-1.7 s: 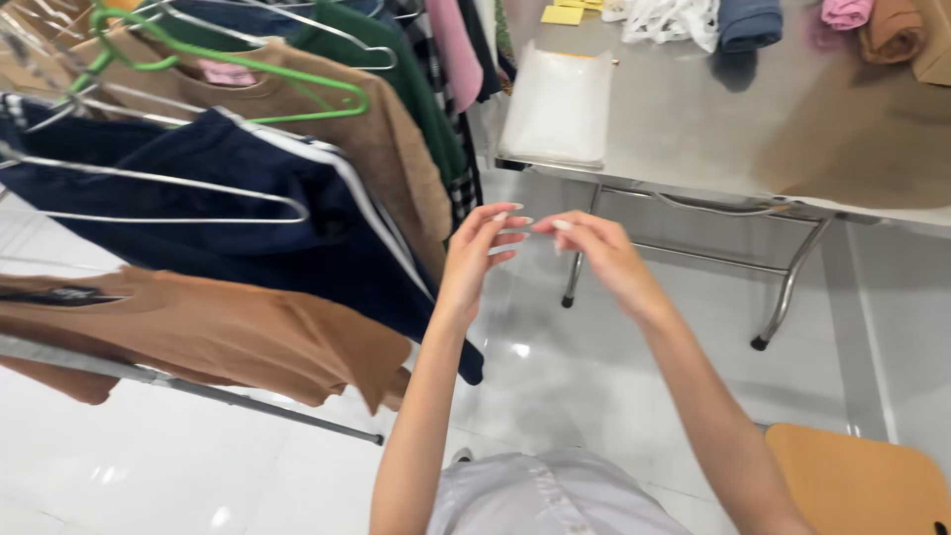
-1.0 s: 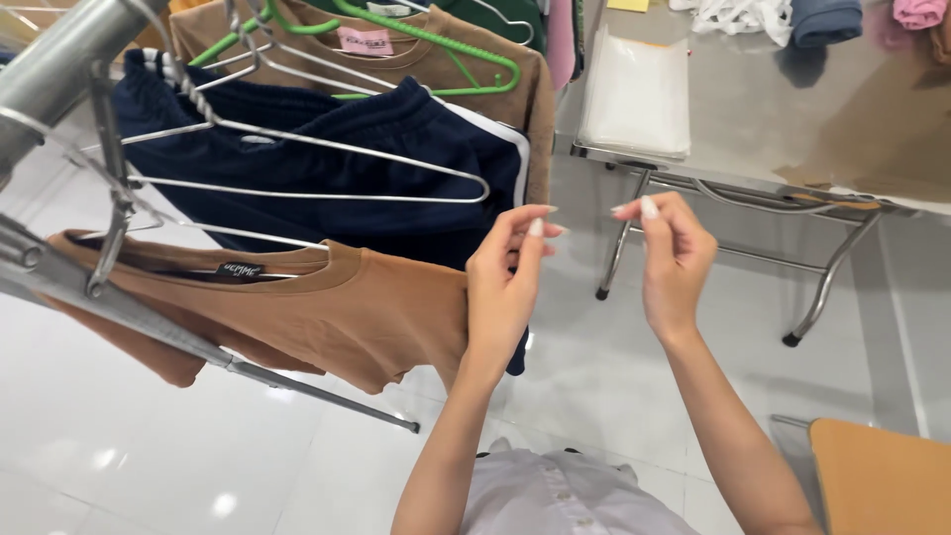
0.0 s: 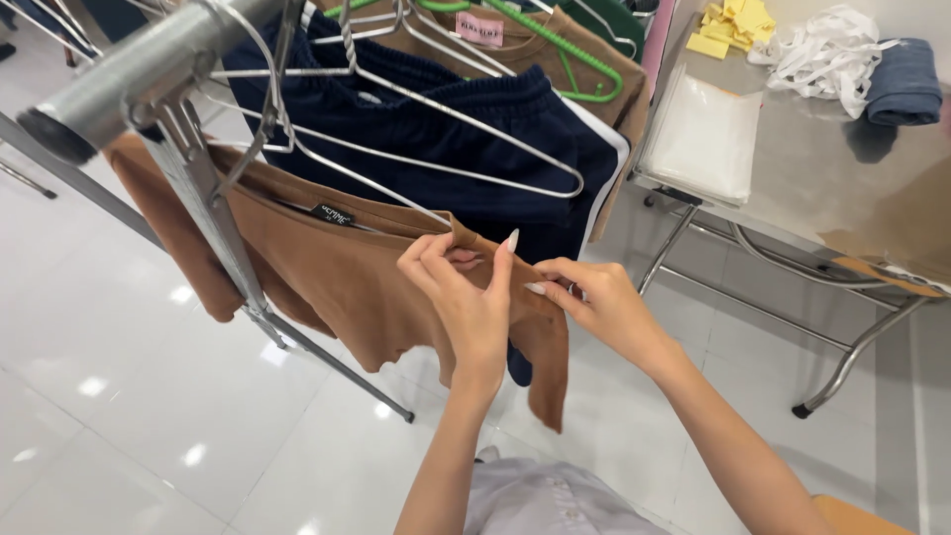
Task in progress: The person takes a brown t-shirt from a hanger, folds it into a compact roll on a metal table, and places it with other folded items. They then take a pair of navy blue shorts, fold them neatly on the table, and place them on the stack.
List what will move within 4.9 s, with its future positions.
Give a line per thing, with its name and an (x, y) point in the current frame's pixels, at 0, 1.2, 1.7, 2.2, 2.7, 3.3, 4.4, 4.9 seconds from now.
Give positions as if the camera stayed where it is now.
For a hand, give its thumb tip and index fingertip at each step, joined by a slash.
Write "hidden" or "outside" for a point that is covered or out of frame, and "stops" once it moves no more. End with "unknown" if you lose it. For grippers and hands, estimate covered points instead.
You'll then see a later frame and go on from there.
brown t-shirt: (364, 290) (430, 330) (628, 384) (819, 429) (892, 454) (885, 370) (896, 365) (911, 353)
left hand: (512, 243)/(456, 238) (554, 301)/(560, 328) (659, 318)/(648, 339) outside outside (819, 265)/(828, 253) outside outside
right hand: (539, 287)/(531, 277) (590, 334)/(574, 320) (709, 345)/(727, 357) outside outside outside outside outside

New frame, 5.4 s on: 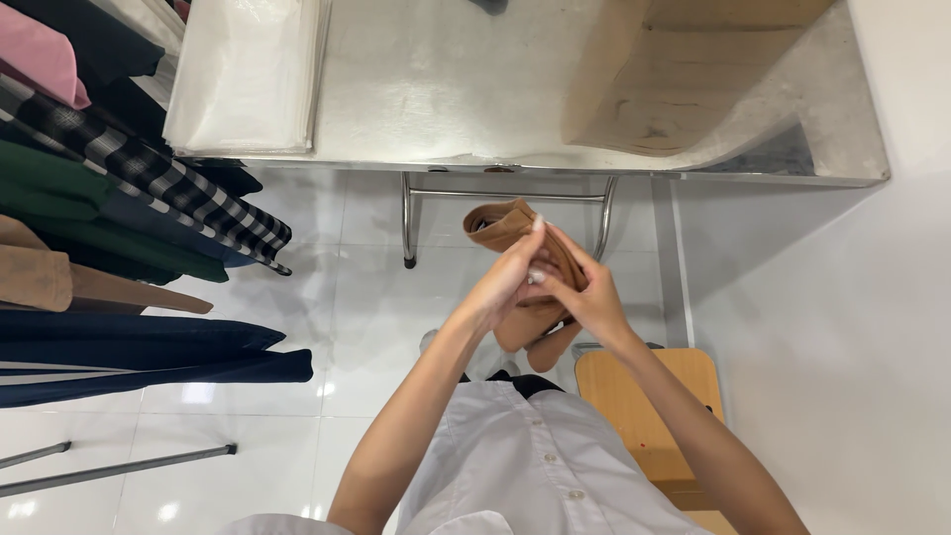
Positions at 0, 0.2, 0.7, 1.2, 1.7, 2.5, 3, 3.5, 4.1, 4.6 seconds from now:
brown t-shirt: (528, 290) (549, 285) (538, 283) (507, 241) (502, 217) (506, 126) (509, 137) (506, 92) (493, 93) (487, 96)
left hand: (545, 215)/(558, 239) (572, 244)/(543, 216) (526, 233)/(514, 227) (507, 190)/(498, 179) (483, 192)/(472, 167) (471, 66)/(462, 45) (477, 27)/(481, 17) (490, 32)/(479, 13) (470, 16)/(471, 16) (503, 66)/(505, 48)
right hand: (535, 274)/(548, 222) (572, 243)/(568, 215) (589, 262)/(576, 218) (597, 228)/(597, 207) (610, 201)/(599, 204) (590, 100)/(606, 110) (580, 69)/(589, 72) (572, 77)/(609, 79) (522, 56)/(534, 46) (508, 66)/(516, 45)

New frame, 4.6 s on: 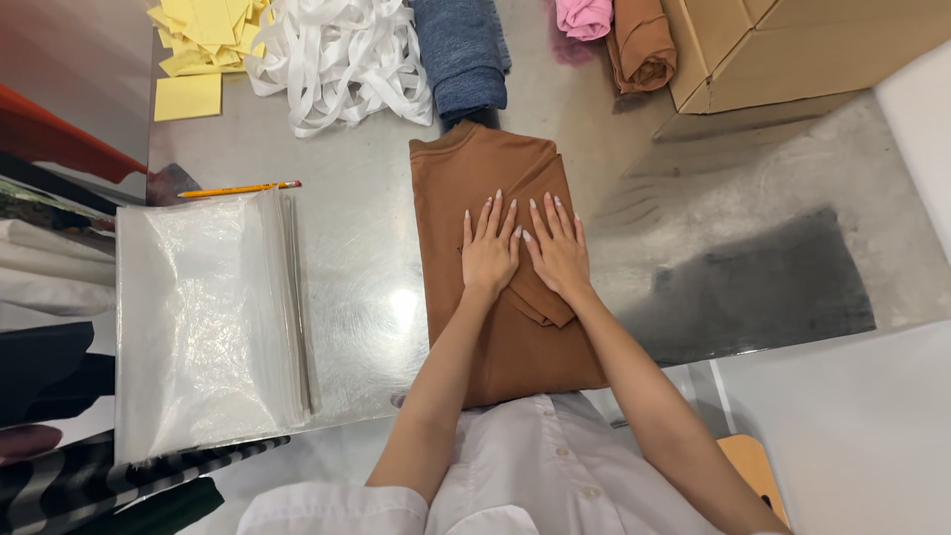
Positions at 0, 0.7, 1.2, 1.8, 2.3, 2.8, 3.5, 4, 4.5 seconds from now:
brown t-shirt: (505, 267) (505, 276) (518, 256) (512, 274) (514, 277) (523, 280) (525, 275) stops
left hand: (519, 231)/(516, 204) (427, 200)/(413, 198) (451, 175)/(446, 162) (412, 214)/(439, 210) (447, 223)/(447, 174) (454, 225)/(457, 220) (458, 233)/(466, 183) (446, 192)/(457, 165) (468, 208)/(459, 189)
right hand: (526, 235)/(531, 204) (551, 199)/(564, 184) (556, 175)/(552, 157) (580, 174)/(561, 185) (560, 207)/(552, 175) (573, 199)/(571, 195) (568, 212)/(556, 175) (566, 193)/(559, 163) (568, 187)/(564, 161)

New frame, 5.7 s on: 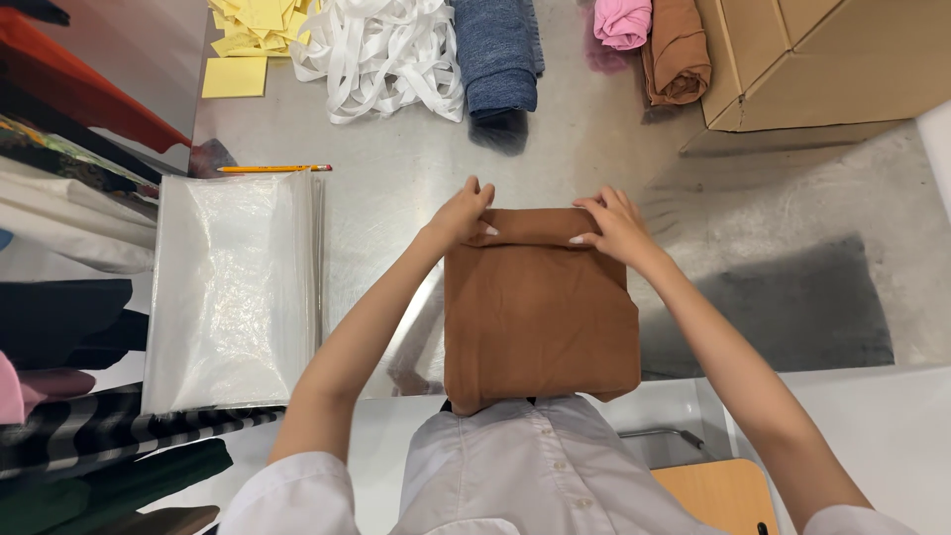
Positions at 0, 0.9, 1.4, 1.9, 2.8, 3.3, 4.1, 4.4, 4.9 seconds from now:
brown t-shirt: (541, 302) (550, 319) (557, 317) (561, 313) (550, 305) (554, 302) (557, 306) (559, 312) (546, 299)
left hand: (493, 239)/(487, 205) (496, 248)/(499, 243) (475, 249)/(492, 227) (503, 265)/(495, 225) (489, 265)/(484, 237) (484, 272)/(492, 256) (481, 276)/(484, 255) (491, 316)/(488, 288) (449, 269)/(459, 264)
right hand: (577, 241)/(576, 206) (591, 264)/(574, 226) (603, 255)/(579, 224) (591, 263)/(580, 215) (593, 258)/(585, 227) (585, 260)/(560, 225) (594, 293)/(588, 235) (606, 297)/(596, 249) (615, 287)/(607, 248)

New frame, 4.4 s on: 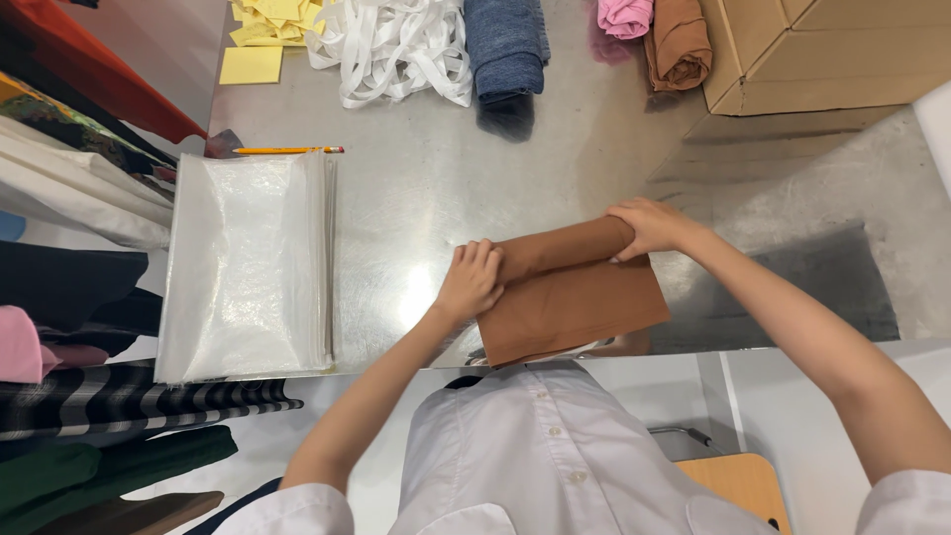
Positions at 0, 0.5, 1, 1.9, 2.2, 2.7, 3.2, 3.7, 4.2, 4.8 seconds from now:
brown t-shirt: (568, 282) (555, 271) (550, 257) (552, 258) (552, 259) (550, 271) (606, 183) (624, 140) (633, 70) outside
left hand: (500, 287)/(498, 259) (458, 243)/(469, 237) (456, 208)/(456, 192) (506, 236)/(514, 213) (532, 268)/(524, 215) (515, 261)/(527, 246) (608, 203)/(566, 203) (653, 134)/(614, 149) (658, 32)/(613, 84) outside
right hand: (614, 267)/(603, 222) (623, 259)/(614, 220) (614, 257)/(611, 214) (606, 279)/(607, 222) (607, 276)/(601, 229) (605, 300)/(596, 247) (637, 242)/(660, 195) (620, 192)/(654, 169) (623, 132)/(649, 103) (679, 7)/outside

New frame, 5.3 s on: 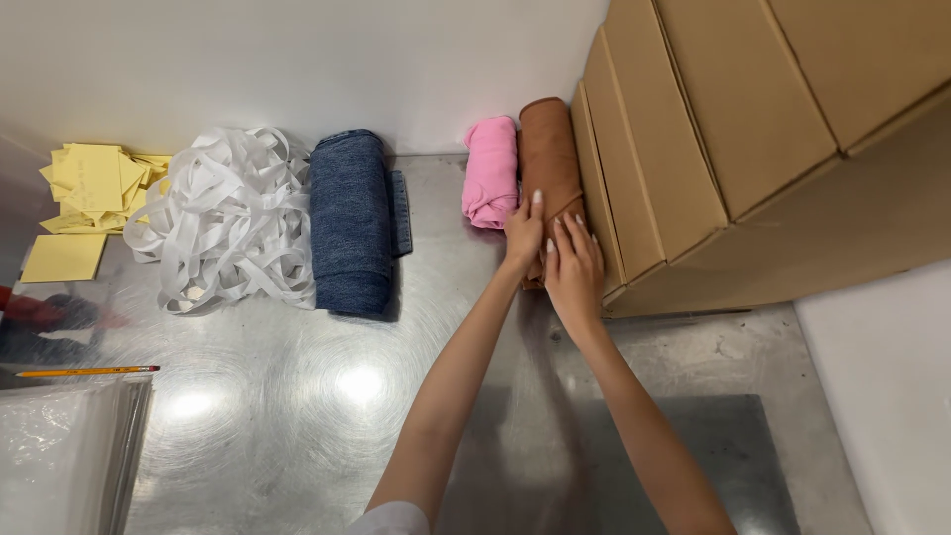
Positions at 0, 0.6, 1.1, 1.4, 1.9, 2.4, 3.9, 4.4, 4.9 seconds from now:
brown t-shirt: (551, 181) (549, 203) (549, 203) (549, 203) (549, 203) (549, 203) hidden hidden hidden
left hand: (544, 185)/(531, 191) (460, 303)/(480, 297) outside/(301, 529) outside outside outside unknown
right hand: (553, 245)/(556, 220) (577, 340)/(574, 317) outside outside outside unknown

